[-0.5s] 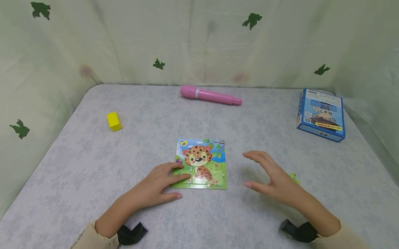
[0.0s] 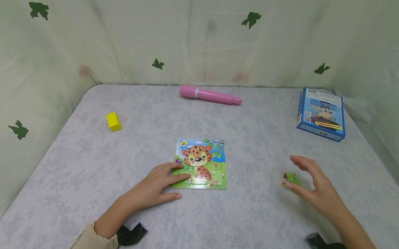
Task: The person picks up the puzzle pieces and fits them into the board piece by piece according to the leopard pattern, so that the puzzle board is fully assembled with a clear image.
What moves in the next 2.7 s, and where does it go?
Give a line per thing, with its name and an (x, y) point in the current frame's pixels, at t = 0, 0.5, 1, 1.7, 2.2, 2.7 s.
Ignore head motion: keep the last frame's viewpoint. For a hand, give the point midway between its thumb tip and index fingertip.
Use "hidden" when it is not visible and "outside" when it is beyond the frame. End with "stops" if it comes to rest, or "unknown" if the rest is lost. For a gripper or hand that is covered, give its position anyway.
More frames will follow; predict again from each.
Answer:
green leopard-pattern puzzle piece: (291, 181) (291, 181) (290, 182) (276, 180) (227, 178) (218, 176)
right hand: (280, 170) (282, 176) (281, 182) (264, 180) (218, 177) (206, 174)

